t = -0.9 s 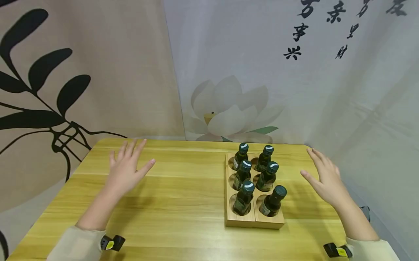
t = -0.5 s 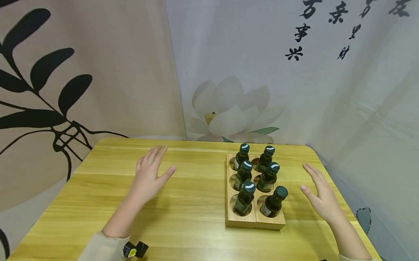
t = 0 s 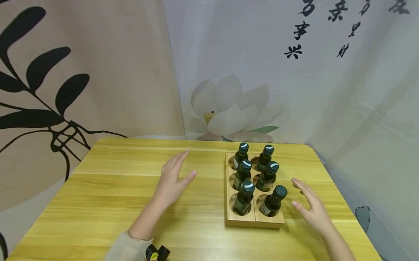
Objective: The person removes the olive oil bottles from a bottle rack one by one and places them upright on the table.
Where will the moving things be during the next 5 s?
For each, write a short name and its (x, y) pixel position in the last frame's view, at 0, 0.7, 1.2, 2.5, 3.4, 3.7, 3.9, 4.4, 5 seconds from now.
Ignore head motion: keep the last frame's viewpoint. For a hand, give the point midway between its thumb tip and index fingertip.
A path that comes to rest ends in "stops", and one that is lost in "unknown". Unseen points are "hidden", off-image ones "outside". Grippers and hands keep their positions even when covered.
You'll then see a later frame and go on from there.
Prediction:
small dark green olive oil bottle with white-marked cap: (244, 199) (244, 199) (244, 199) (245, 198) (241, 189) (234, 180) (230, 174) (220, 158) (213, 152)
left hand: (189, 160) (218, 173) (234, 181) (247, 188) (243, 176) (236, 168) (231, 161) (220, 145) (213, 139)
right hand: (288, 191) (280, 204) (277, 208) stops

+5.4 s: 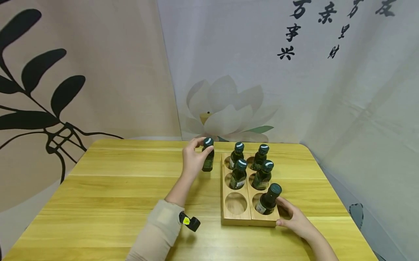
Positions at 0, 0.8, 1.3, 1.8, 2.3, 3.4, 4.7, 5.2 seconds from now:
left hand: (207, 143) (206, 151) (206, 151) (206, 142) (227, 151) (269, 186) (274, 187) (276, 182)

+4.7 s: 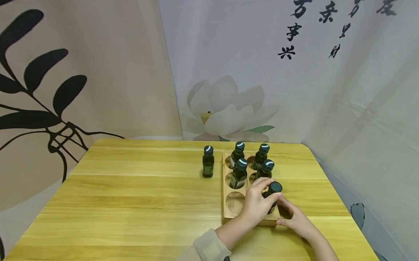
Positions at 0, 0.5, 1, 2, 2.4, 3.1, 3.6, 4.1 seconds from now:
small round olive oil bottle with plain dark cap: (270, 199) (271, 194) (267, 190) (229, 178) (210, 173) (194, 165) (191, 157) (190, 156)
left hand: (275, 186) (277, 181) (274, 176) (230, 163) (211, 157) (192, 148) (187, 141) (188, 140)

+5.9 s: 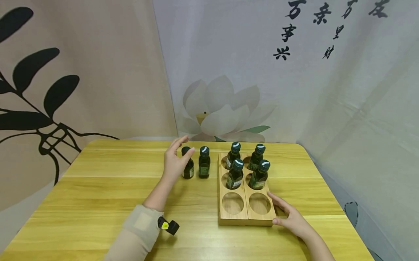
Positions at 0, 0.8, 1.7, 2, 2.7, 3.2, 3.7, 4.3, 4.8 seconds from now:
small dark green olive oil bottle with white-marked cap: (235, 175) (235, 175) (236, 175) (237, 175) (237, 173) (237, 169) (228, 166) (204, 162) (182, 162)
left hand: (188, 142) (222, 153) (238, 162) (237, 162) (239, 159) (239, 154) (230, 151) (205, 147) (181, 146)

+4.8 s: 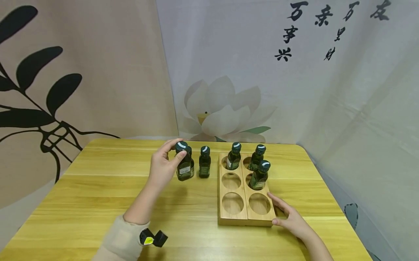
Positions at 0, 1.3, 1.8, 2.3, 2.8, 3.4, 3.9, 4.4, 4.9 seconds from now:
small dark green olive oil bottle with white-marked cap: (183, 162) (166, 153) (168, 159) stops
left hand: (182, 145) (161, 137) (163, 144) (164, 147) (164, 145) (176, 138) (203, 143) (224, 148) (233, 146)

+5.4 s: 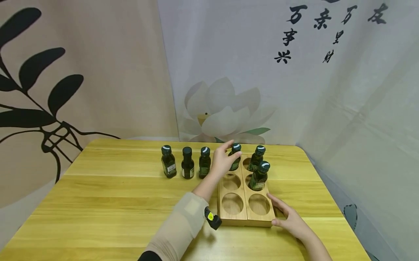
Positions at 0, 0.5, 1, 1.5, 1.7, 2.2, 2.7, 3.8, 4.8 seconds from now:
small dark green olive oil bottle with white-marked cap: (234, 158) (235, 157) (235, 157) (235, 154) (236, 152) (235, 147) (229, 147) (208, 159) (204, 177)
left hand: (234, 145) (234, 146) (234, 146) (236, 141) (237, 138) (237, 131) (230, 130) (207, 142) (202, 162)

